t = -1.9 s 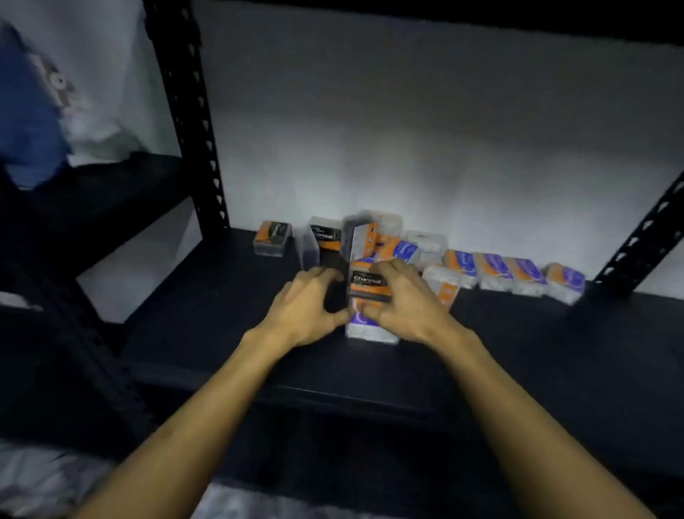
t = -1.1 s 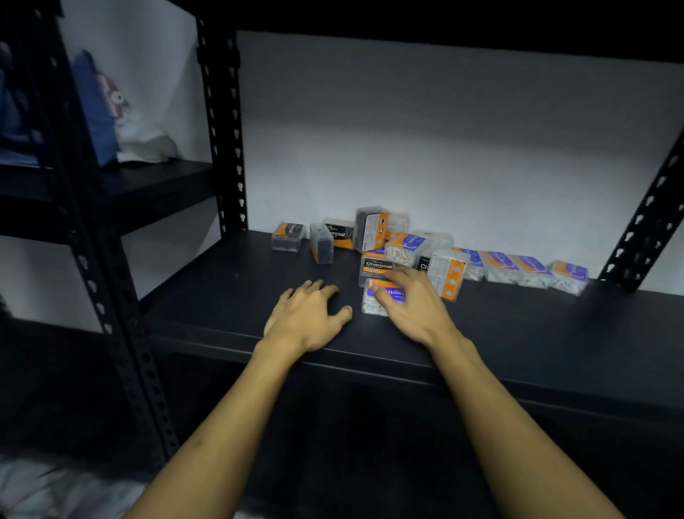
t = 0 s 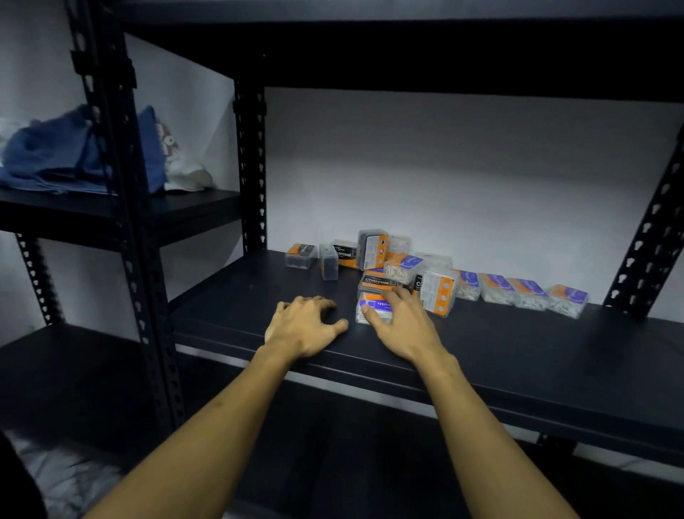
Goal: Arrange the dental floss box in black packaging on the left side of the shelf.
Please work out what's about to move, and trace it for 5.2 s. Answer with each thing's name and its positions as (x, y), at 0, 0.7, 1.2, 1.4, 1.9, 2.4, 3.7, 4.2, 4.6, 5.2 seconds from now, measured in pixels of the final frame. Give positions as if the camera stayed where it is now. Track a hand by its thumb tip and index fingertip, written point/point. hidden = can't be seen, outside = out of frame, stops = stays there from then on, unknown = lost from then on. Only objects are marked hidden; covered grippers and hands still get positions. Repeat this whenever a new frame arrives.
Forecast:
black Charcoal floss box: (328, 261) (328, 261) (328, 261) (316, 263) (323, 284) (331, 291) (295, 286) (293, 285) (288, 285) (277, 298)
black Charcoal floss box: (379, 285) (379, 285) (379, 285) (379, 285) (379, 285) (379, 285) (347, 293) (346, 292) (339, 293) (330, 302)
white and blue Smooth floss box: (375, 310) (375, 307) (377, 306) (378, 307) (405, 309) hidden (402, 305) stops
left hand: (348, 318)/(335, 302) (333, 280)/(317, 269) (331, 267)/(326, 250) (325, 258)/(315, 254) (312, 275)/(313, 270) (325, 286)/(311, 282) (297, 294)/(305, 245) (291, 280)/(278, 257) (284, 285)/(280, 263) (265, 305)/(269, 277)
right hand: (366, 305)/(380, 290) (365, 303)/(381, 286) (365, 303)/(382, 291) (371, 305)/(385, 302) (420, 303)/(416, 293) (377, 306)/(385, 303) (331, 299)/(347, 269) (329, 309)/(340, 274) (319, 311)/(333, 275) (317, 312)/(316, 282)

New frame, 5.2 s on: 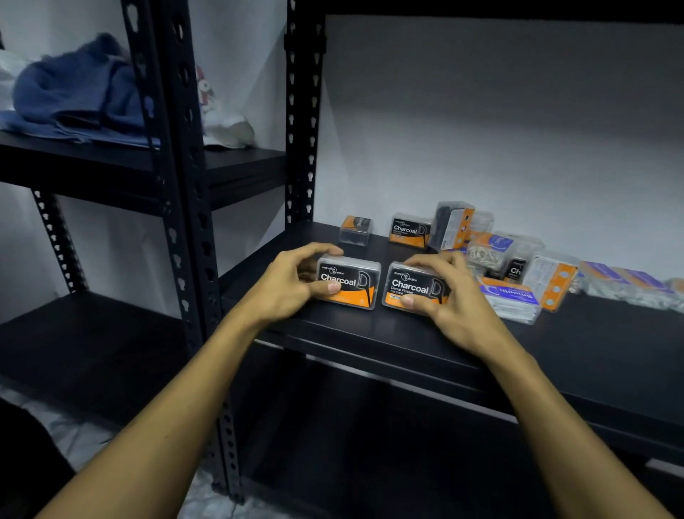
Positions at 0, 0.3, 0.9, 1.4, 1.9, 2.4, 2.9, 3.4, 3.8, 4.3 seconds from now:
black Charcoal floss box: (356, 230) (356, 230) (356, 230) (356, 230) (356, 230) (362, 229) (347, 232) (316, 232) stops
black Charcoal floss box: (410, 231) (410, 231) (410, 231) (410, 231) (410, 231) (400, 230) (389, 238) (415, 259) stops
left hand: (337, 290)/(340, 255) (336, 292)/(335, 249) (335, 293)/(335, 258) (335, 256)/(334, 239) (342, 213)/(333, 231) (363, 227)/(348, 226) (344, 240)/(350, 216) (322, 241)/(316, 229) (321, 245)/(303, 204) (319, 236)/(307, 196)
right hand: (403, 302)/(403, 264) (407, 306)/(415, 274) (404, 308)/(412, 279) (416, 280)/(422, 257) (423, 232)/(410, 226) (410, 237)/(408, 213) (391, 237)/(391, 223) (434, 261)/(415, 239) (430, 266)/(412, 242) (429, 265)/(416, 242)

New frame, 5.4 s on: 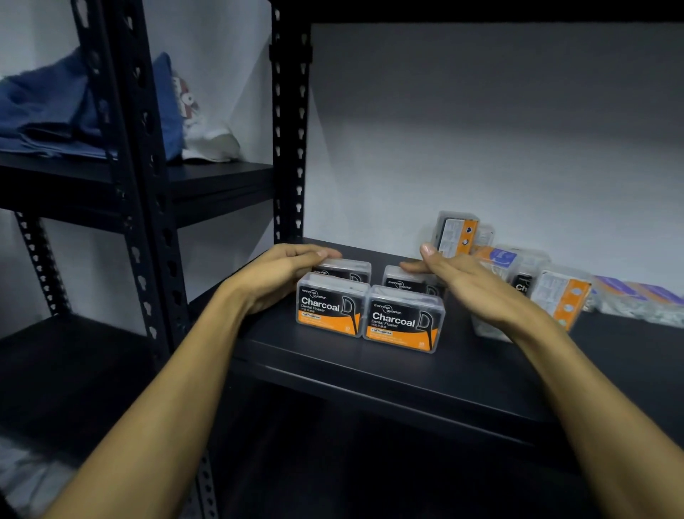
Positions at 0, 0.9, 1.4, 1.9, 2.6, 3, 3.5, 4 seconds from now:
black Charcoal floss box: (455, 234) (455, 234) (455, 234) (455, 234) (455, 234) (459, 239) (452, 243) (407, 230)
black Charcoal floss box: (523, 284) (523, 284) (523, 284) (523, 284) (523, 284) (523, 284) (550, 305) (540, 275)
white and blue Smooth floss box: (560, 296) (560, 296) (560, 296) (560, 296) (564, 306) (619, 323) (617, 318) (616, 312)
left hand: (326, 254)/(340, 259) (352, 277)/(351, 269) (355, 271)/(347, 269) (349, 262)/(342, 255) (468, 243)/(462, 203) (457, 236)/(462, 203) (458, 241)/(464, 215) (407, 232)/(418, 204)
right hand: (425, 244)/(399, 262) (391, 318)/(390, 270) (390, 321)/(400, 276) (419, 288)/(422, 247) (533, 284)/(531, 261) (588, 297)/(575, 268) (565, 288)/(557, 266) (560, 267)/(556, 249)

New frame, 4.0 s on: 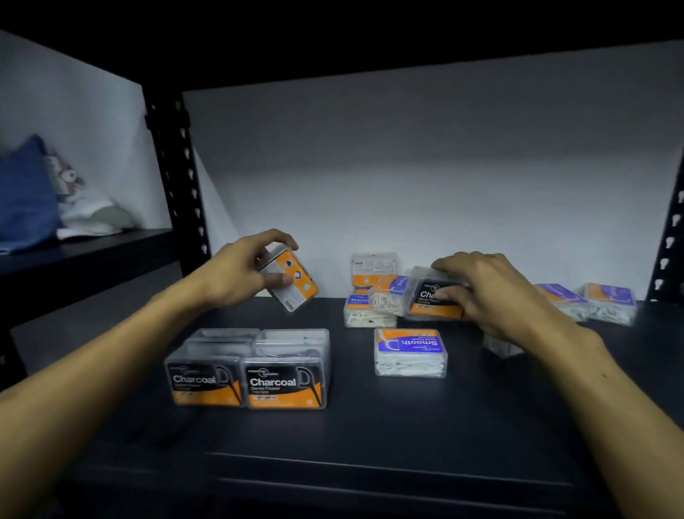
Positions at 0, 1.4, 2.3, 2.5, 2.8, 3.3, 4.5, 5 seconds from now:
black Charcoal floss box: (214, 351) (214, 351) (214, 351) (214, 351) (214, 351) (214, 351) (234, 348) (231, 346)
black Charcoal floss box: (289, 278) (211, 317) (215, 315) (221, 316) (233, 317) (235, 325) stops
black Charcoal floss box: (436, 296) (346, 323) (341, 323) (343, 322) (339, 322) (306, 320) (291, 323) (291, 323)
left hand: (290, 279)/(296, 250) (184, 307)/(215, 297) (216, 314)/(222, 298) (210, 313)/(219, 304) (222, 315)/(239, 302) (228, 313)/(252, 315) (242, 320)/(244, 317) (244, 320)/(247, 323)
right hand: (440, 289)/(436, 271) (327, 321)/(323, 296) (328, 321)/(324, 300) (336, 322)/(326, 295) (332, 323)/(330, 294) (288, 298)/(311, 327) (265, 386)/(274, 306) (266, 384)/(273, 310)

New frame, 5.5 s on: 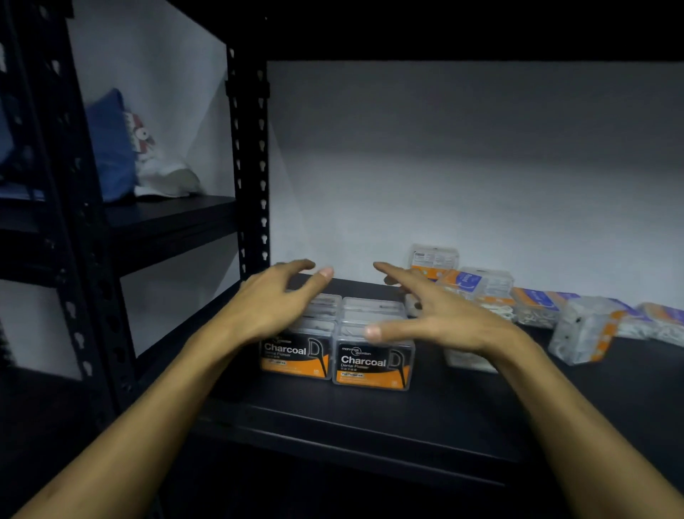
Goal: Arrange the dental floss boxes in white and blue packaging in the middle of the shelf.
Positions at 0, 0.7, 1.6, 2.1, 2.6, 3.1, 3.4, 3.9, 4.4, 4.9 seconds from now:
white and blue Smooth floss box: (470, 358) (470, 358) (470, 358) (470, 358) (470, 358) (502, 351) (506, 350) (540, 361) (565, 375) (615, 391)
white and blue Round floss box: (425, 297) (425, 297) (425, 297) (425, 297) (425, 297) (436, 299) (444, 300) (490, 339) (539, 359) (555, 346)
white and blue floss box: (460, 284) (460, 284) (460, 284) (460, 284) (460, 284) (474, 289) (477, 288) (539, 314) stops
left hand: (331, 267)/(320, 263) (522, 337)/(491, 298) (564, 408)/(523, 335) (536, 399)/(509, 332) (526, 384)/(493, 331) (462, 289)/(440, 277) (459, 309)/(441, 303) (465, 348)/(471, 316) (506, 369)/(481, 302) (494, 346)/(482, 313)
right hand: (367, 336)/(371, 259) (569, 369)/(574, 357) (589, 390)/(602, 396) (603, 400)/(622, 412) (594, 392)/(600, 386) (534, 375)/(528, 336) (535, 374)/(531, 335) (556, 390)/(577, 353) (573, 382)/(581, 342) (624, 400)/(635, 367)

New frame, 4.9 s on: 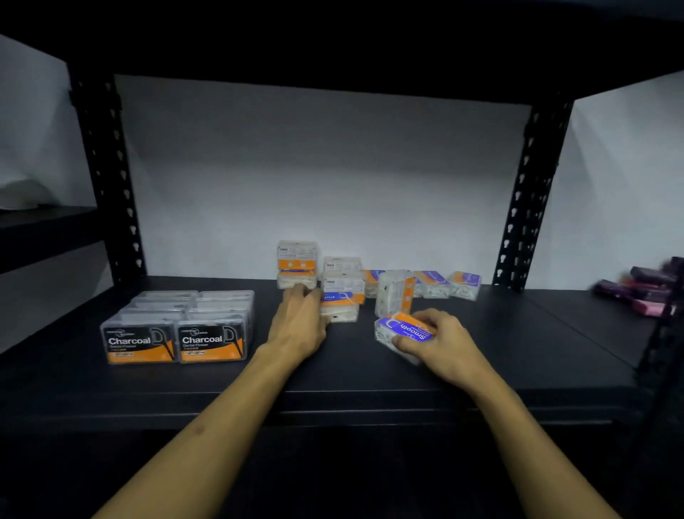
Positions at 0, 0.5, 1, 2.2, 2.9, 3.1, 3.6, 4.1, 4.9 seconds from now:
white and blue Smooth floss box: (405, 335) (446, 333) (452, 334) (454, 355) (430, 338) (423, 336) (405, 344) (378, 337) (373, 337)
white and blue Smooth floss box: (394, 293) (400, 294) (393, 327) (382, 325) (327, 335) (324, 339) (319, 340) (315, 337) (311, 338)
left hand: (326, 316)/(320, 292) (398, 297)/(385, 267) (377, 332)/(400, 322) (400, 350)/(391, 298) (339, 331)/(336, 309) (331, 322)/(335, 310) (327, 330)/(331, 310) (318, 329)/(324, 306) (319, 331)/(327, 297)
right hand: (395, 338)/(410, 316) (434, 332)/(455, 319) (443, 335)/(462, 322) (449, 348)/(447, 325) (423, 338)/(425, 329) (418, 339)/(431, 318) (397, 357)/(398, 332) (371, 343)/(368, 310) (363, 343)/(366, 314)

